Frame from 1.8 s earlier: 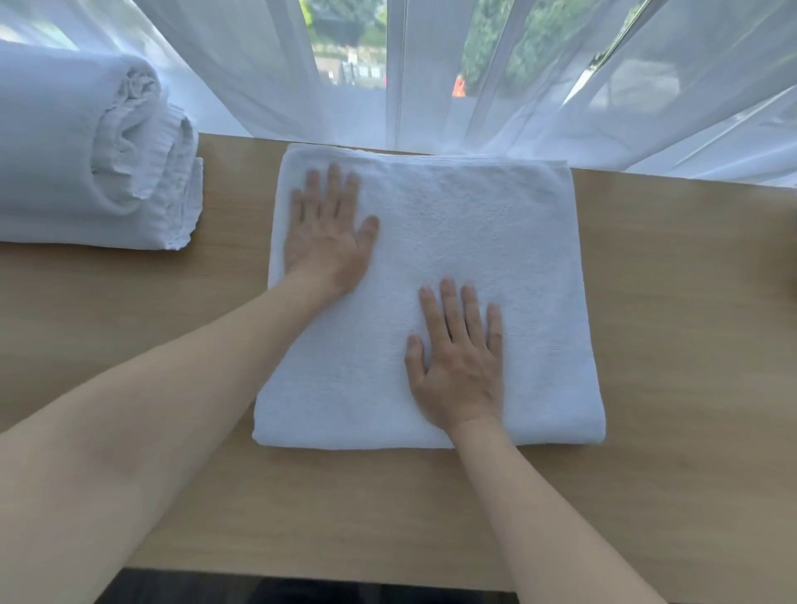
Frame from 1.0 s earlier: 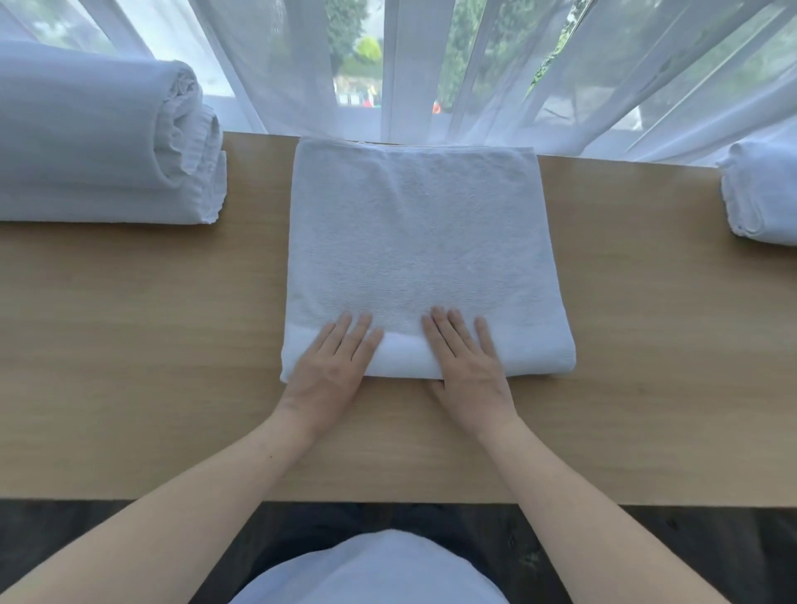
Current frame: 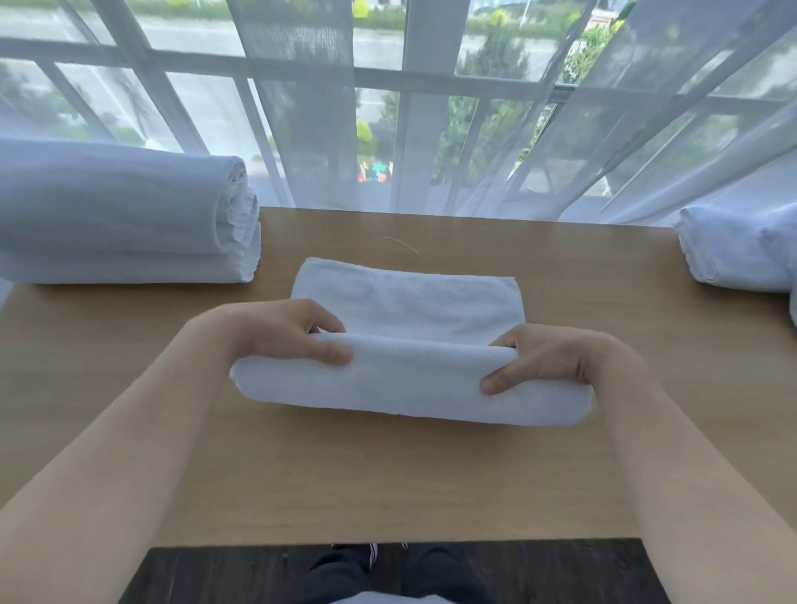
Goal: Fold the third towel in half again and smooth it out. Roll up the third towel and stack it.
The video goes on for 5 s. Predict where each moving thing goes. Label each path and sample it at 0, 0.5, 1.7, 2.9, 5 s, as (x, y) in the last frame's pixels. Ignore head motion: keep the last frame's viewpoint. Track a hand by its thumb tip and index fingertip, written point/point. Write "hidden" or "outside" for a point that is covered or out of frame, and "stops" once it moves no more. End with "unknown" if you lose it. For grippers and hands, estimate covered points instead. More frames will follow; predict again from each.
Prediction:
white folded towel: (411, 355) (418, 316) (409, 305) (408, 303) outside
left hand: (354, 353)/(342, 362) (274, 276)/(316, 290) (318, 263)/(296, 281) (323, 277)/(307, 252) outside
right hand: (480, 394)/(482, 383) (469, 311)/(473, 314) (492, 279)/(520, 272) (464, 280)/(475, 257) (211, 100)/(240, 154)

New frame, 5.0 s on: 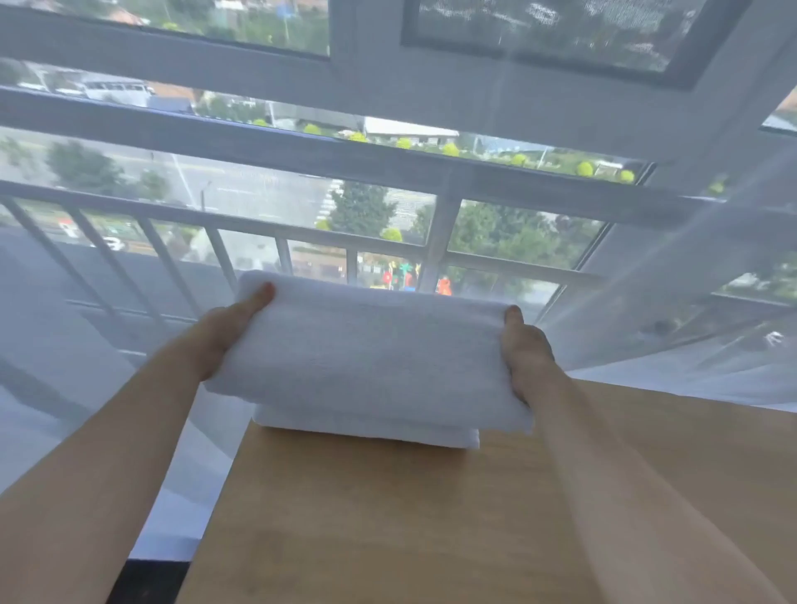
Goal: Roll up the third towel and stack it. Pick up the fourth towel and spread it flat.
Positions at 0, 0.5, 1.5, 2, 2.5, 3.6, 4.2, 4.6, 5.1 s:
white folded towel: (374, 352) (371, 315) (374, 333) (366, 340) (371, 334) (393, 326) stops
left hand: (270, 273)/(261, 319) (280, 241)/(265, 287) (310, 275)/(298, 257) (338, 299)/(330, 275) (355, 306)/(351, 280) outside outside outside outside
right hand: (515, 302)/(503, 335) (510, 270)/(501, 302) (460, 282)/(471, 267) (427, 319)/(435, 296) (483, 316)/(483, 305) outside outside outside outside

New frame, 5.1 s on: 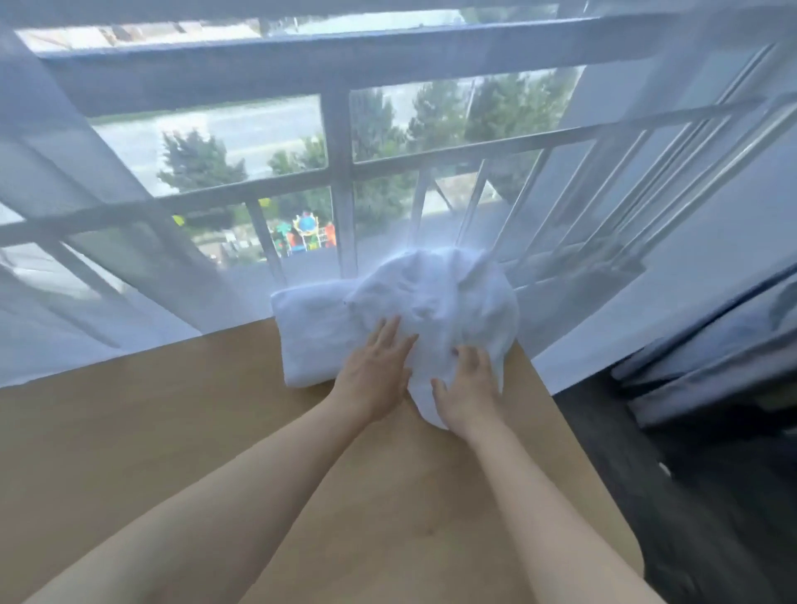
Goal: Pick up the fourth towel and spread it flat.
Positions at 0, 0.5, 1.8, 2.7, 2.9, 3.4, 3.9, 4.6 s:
white hemmed hand towel: (442, 318) (446, 312) outside outside outside outside outside outside
left hand: (410, 362)/(413, 323) (401, 348)/(396, 342) outside outside outside outside outside outside
right hand: (435, 377)/(456, 352) (443, 357)/(444, 345) outside outside outside outside outside outside

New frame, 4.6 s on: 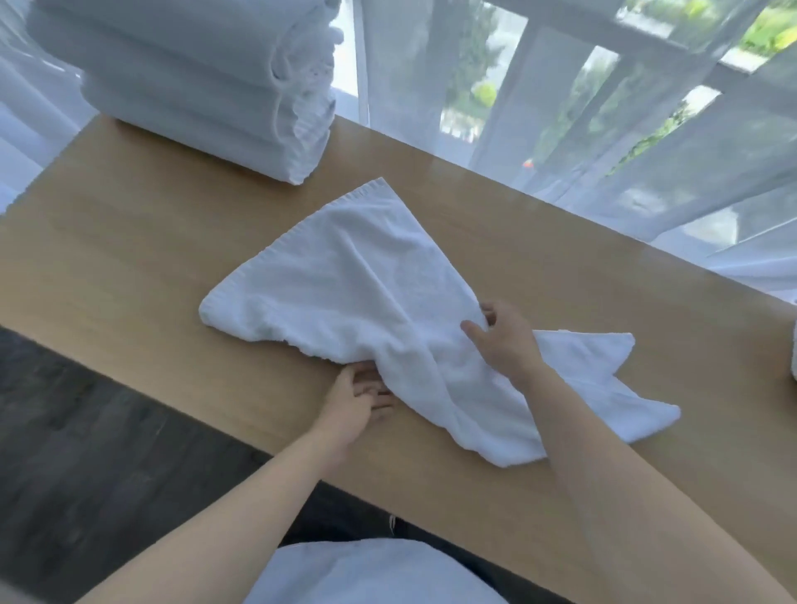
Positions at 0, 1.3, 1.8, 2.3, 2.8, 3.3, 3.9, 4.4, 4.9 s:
white hemmed hand towel: (423, 330) (440, 343) (435, 351) (449, 384) (486, 388) (538, 414) (553, 429) (574, 428) (634, 436)
left hand: (376, 387)/(378, 368) (399, 390)/(366, 397) (399, 434)/(381, 422) (475, 485)/(449, 448) (516, 469)/(491, 442) (584, 495)/(559, 467) (600, 568)/(588, 550) (663, 549)/(635, 528) (724, 581)/(702, 571)
right hand: (465, 321)/(473, 311) (494, 252)/(498, 269) (535, 292)/(513, 303) (580, 350)/(574, 318) (614, 336)/(569, 319) (637, 337)/(589, 366) (694, 354)/(665, 348) (704, 400)/(674, 391) (710, 345)/(711, 306)

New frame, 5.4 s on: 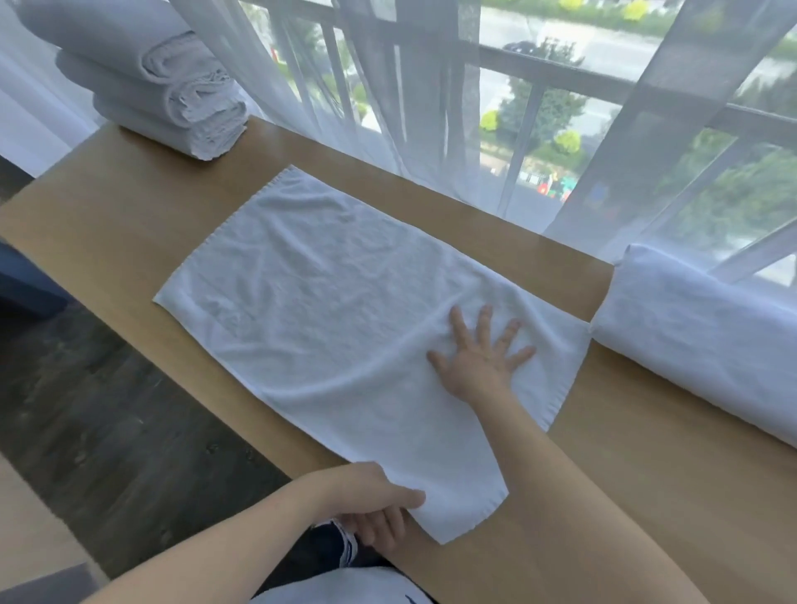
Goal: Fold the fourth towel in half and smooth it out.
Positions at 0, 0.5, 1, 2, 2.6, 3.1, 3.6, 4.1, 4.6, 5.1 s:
white hemmed hand towel: (374, 339) (341, 312) (351, 300) (359, 301) (360, 304) (346, 306) (362, 311) (363, 307) (365, 310) (355, 305)
left hand: (427, 486)/(405, 530) (385, 329)/(403, 302) (394, 316)/(411, 282) (394, 314)/(412, 280) (394, 313)/(412, 280) (371, 279)/(387, 255) (356, 215)/(366, 190) (278, 227)/(279, 202) (305, 199)/(301, 178) (238, 287)/(240, 258)
right hand: (430, 349)/(459, 307) (441, 355)/(470, 328) (449, 315)/(475, 291) (431, 362)/(475, 348) (432, 397)/(469, 373) (388, 293)/(419, 281) (384, 301)/(419, 286) stops

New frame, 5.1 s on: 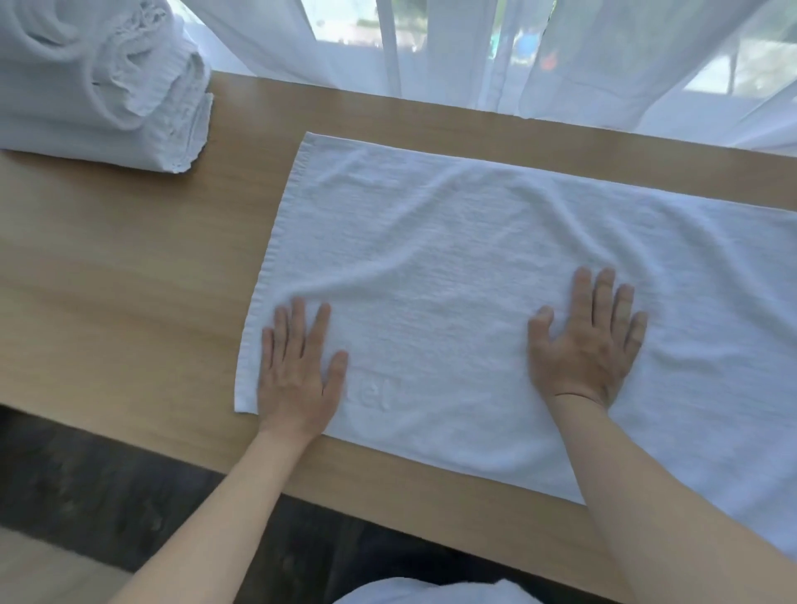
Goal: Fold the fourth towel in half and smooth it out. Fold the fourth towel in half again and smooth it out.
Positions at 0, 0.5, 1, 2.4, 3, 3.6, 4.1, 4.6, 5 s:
white hemmed hand towel: (523, 330) (532, 332) (513, 330) (552, 336) (566, 354) (621, 334) (600, 344) (582, 369) (424, 299)
left hand: (339, 352)/(316, 306) (393, 209)/(382, 164) (516, 243)/(523, 200) (658, 323)/(661, 275) (715, 469)/(724, 412) outside outside/(787, 240) (744, 157)/(682, 191) (432, 56)/(388, 123)
right hand: (553, 310)/(592, 273) (554, 310)/(594, 271) (554, 313)/(595, 274) (746, 299)/(775, 259) outside (795, 438)/(792, 443) (755, 444)/(752, 445) (658, 408)/(679, 458) (365, 335)/(381, 380)

